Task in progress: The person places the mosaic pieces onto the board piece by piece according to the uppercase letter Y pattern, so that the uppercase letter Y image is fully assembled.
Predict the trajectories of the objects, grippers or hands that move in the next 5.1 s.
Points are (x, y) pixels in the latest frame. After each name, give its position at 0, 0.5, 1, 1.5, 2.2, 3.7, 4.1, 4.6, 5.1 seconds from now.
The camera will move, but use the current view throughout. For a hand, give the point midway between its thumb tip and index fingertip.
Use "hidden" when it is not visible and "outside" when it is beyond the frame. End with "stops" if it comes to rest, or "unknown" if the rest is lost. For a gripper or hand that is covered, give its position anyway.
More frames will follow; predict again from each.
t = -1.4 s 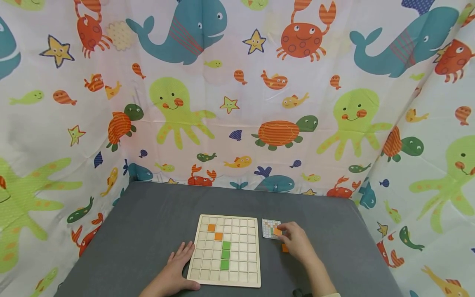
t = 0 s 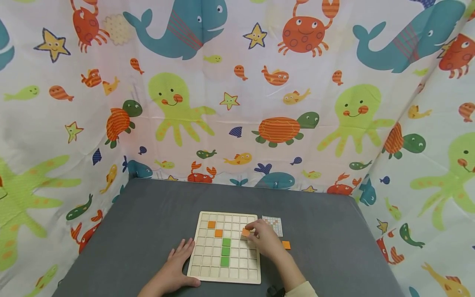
orange square mosaic tile: (246, 233) (238, 234) stops
right hand: (247, 231) (242, 232) (239, 233) (237, 234) (236, 234) (274, 228) (282, 237) (288, 245) (287, 247)

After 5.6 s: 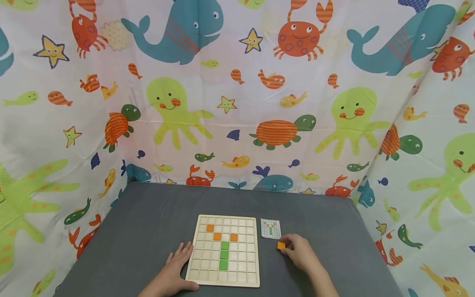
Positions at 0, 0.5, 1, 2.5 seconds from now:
orange square mosaic tile: (281, 245) (272, 238) (260, 235) (242, 229)
right hand: (282, 245) (272, 238) (261, 234) (244, 229)

